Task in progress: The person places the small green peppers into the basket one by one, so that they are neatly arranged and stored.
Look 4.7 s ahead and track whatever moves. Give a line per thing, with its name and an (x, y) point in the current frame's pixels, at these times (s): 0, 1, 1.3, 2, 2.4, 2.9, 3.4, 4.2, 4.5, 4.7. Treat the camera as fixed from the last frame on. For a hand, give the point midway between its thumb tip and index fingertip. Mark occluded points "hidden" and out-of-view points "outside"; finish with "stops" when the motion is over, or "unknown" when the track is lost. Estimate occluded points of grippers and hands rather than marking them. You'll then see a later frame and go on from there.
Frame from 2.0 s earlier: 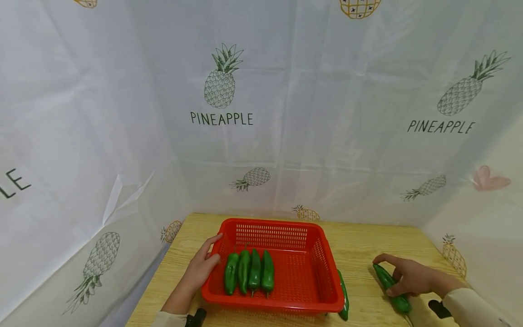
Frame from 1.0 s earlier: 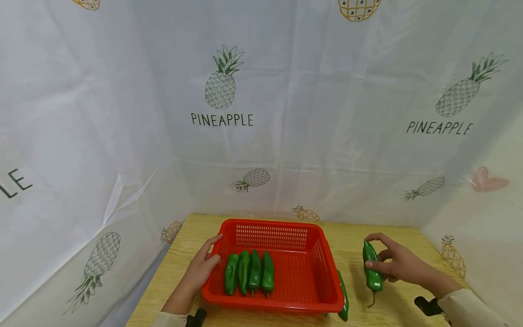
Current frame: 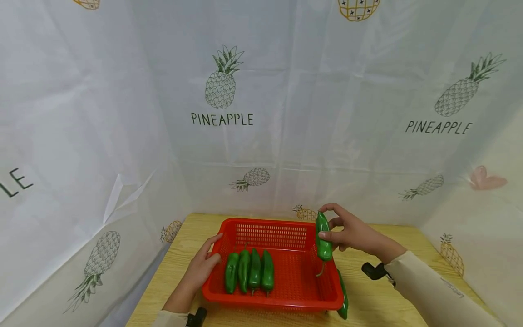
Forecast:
small green pepper: (323, 237) (272, 236) (267, 237) (266, 249) (265, 253) (264, 259) (266, 260) (267, 267) stops
small green pepper: (267, 272) (267, 272) (267, 272) (267, 272) (267, 272) (267, 272) (274, 279) (280, 277) stops
right hand: (323, 225) (272, 226) (266, 228) (262, 241) (262, 246) (261, 250) (263, 252) (264, 258) stops

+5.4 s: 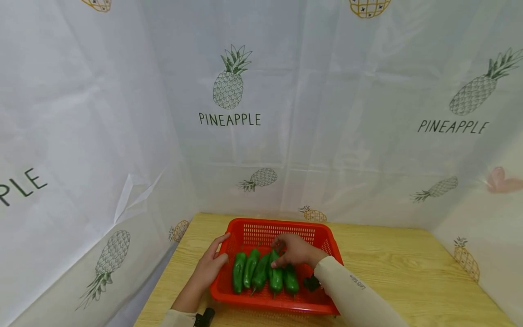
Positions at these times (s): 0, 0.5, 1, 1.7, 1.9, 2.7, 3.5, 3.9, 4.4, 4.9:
right hand: (273, 261) (273, 262) (273, 261) (274, 260) (278, 261) (347, 260) (355, 275) (352, 282) stops

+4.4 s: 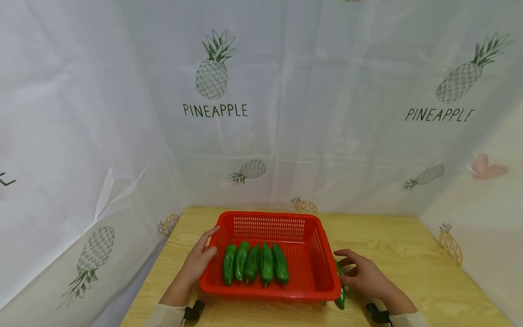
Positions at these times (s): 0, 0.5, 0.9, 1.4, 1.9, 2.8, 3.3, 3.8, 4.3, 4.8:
small green pepper: (341, 285) (342, 285) (343, 285) (344, 285) (344, 286) (343, 287) (344, 286) (343, 287) (344, 284) (342, 267)
right hand: (337, 270) (339, 272) (340, 276) (339, 274) (339, 277) (337, 276) (337, 274) (338, 274) (342, 272) (343, 260)

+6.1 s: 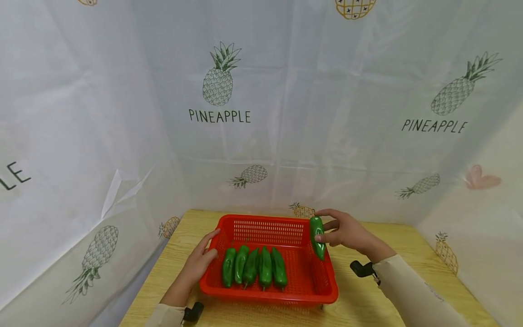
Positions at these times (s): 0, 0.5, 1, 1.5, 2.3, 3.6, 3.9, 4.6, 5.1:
small green pepper: (317, 237) (292, 237) (276, 241) (272, 256) (274, 263) (275, 267) (274, 267) stops
small green pepper: (279, 268) (279, 268) (279, 268) (279, 268) (279, 268) (279, 268) (279, 268) (291, 275) (291, 272)
right hand: (319, 229) (292, 229) (275, 233) (270, 251) (274, 257) (275, 262) (275, 263) (277, 265) (280, 266)

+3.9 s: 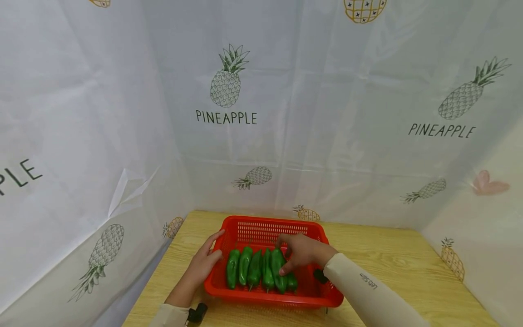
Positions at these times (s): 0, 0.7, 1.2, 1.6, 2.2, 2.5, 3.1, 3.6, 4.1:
right hand: (279, 265) (281, 268) (284, 269) (285, 270) (289, 266) (293, 260) (322, 251) (341, 261) (338, 270)

